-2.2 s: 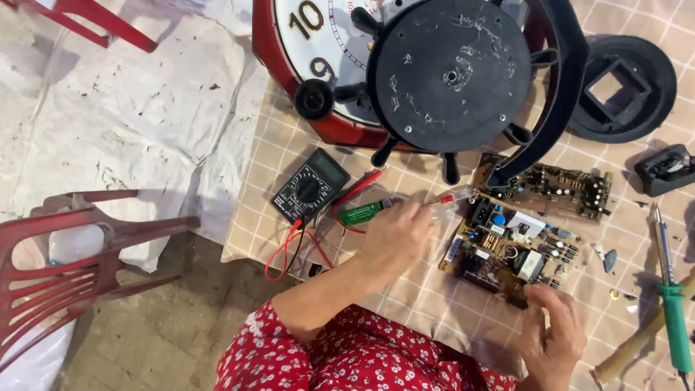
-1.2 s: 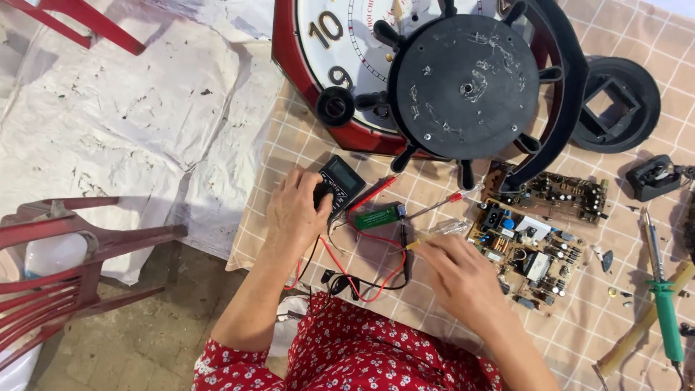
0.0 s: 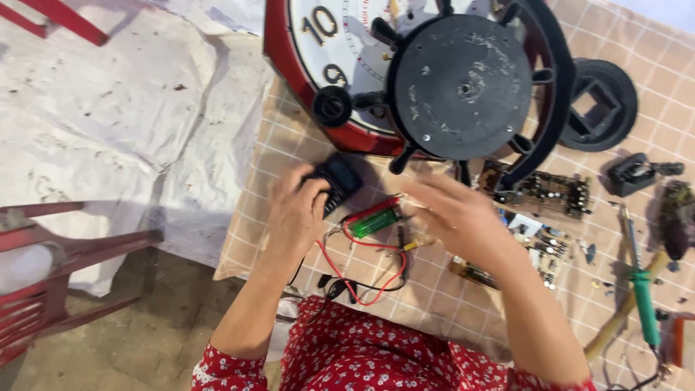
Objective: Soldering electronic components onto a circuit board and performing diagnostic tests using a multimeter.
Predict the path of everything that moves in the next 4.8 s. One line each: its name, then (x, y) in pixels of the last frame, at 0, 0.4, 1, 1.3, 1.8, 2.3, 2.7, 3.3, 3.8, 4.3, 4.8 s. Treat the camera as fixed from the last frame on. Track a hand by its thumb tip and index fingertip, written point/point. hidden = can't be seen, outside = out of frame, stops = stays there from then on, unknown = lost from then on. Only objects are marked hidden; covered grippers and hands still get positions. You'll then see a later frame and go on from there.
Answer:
red test probe: (375, 209) (389, 200) (342, 206) (273, 237) (328, 272) (470, 270) (463, 222) (476, 216) stops
black test probe: (402, 237) (402, 237) (402, 237) (401, 247) (408, 250) (506, 274) (596, 296) (612, 282) stops
left hand: (322, 196)/(327, 187) (379, 212)/(376, 206) (335, 223)/(334, 217) (271, 267)/(273, 257) (324, 302)/(326, 273) (470, 277)/(479, 279) (469, 224)/(467, 226) (482, 219)/(484, 219) (478, 220)/(478, 213) (476, 220)/(478, 214) (484, 219)/(484, 217)
right hand: (415, 214)/(397, 185) (546, 286)/(533, 281) (435, 258)/(422, 242) (448, 282)/(397, 262) (431, 290)/(392, 285) (558, 378)/(540, 364) (606, 317)/(610, 317) (616, 293)/(631, 284) (632, 290)/(623, 274) (618, 284)/(613, 269) (630, 282)/(621, 281)

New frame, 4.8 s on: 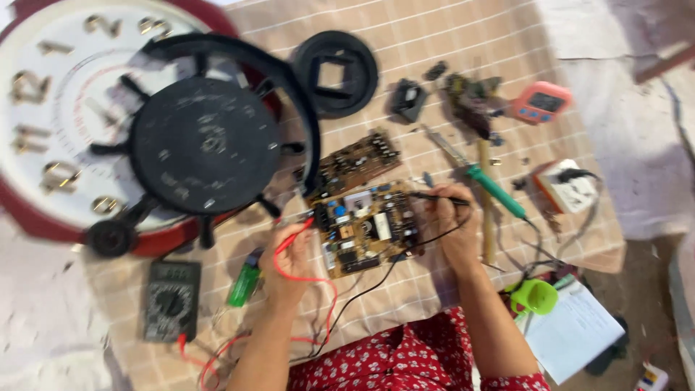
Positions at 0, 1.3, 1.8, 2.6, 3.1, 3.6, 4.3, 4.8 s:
left hand: (299, 232)/(303, 228) (292, 225)/(293, 218) (304, 236)/(306, 230) (296, 239)/(300, 236) (299, 238)/(299, 229) (299, 236)/(304, 235) stops
right hand: (445, 195)/(442, 197) (441, 199)/(435, 193) (443, 200)/(437, 198) (436, 203)/(433, 208) (436, 198)/(432, 198) (454, 198)/(450, 200) (452, 199)/(447, 199) (448, 194)/(443, 197)

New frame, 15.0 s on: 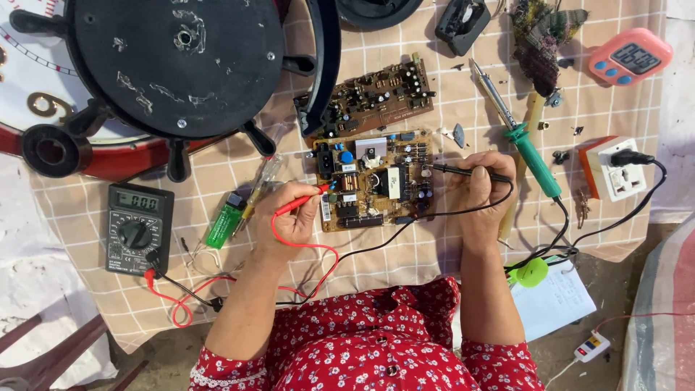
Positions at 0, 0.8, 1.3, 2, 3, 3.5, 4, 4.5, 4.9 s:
black test probe: (467, 172) (469, 173) (468, 174) (471, 175) (473, 176) (471, 174) (481, 184) (477, 183) (470, 182)
left hand: (317, 192)/(321, 194) (318, 194)/(320, 195) (320, 194)/(320, 195) (314, 197)/(315, 199) (316, 195)/(316, 197) (315, 196)/(315, 198) (325, 203)/(325, 204) stops
right hand: (484, 165)/(481, 164) (483, 166)/(478, 169) (482, 168)/(476, 168) (488, 167)/(484, 167) (488, 167)/(484, 167) (487, 167)/(484, 166) (504, 176)/(497, 174) (495, 172)/(490, 171) (486, 173)/(483, 172)

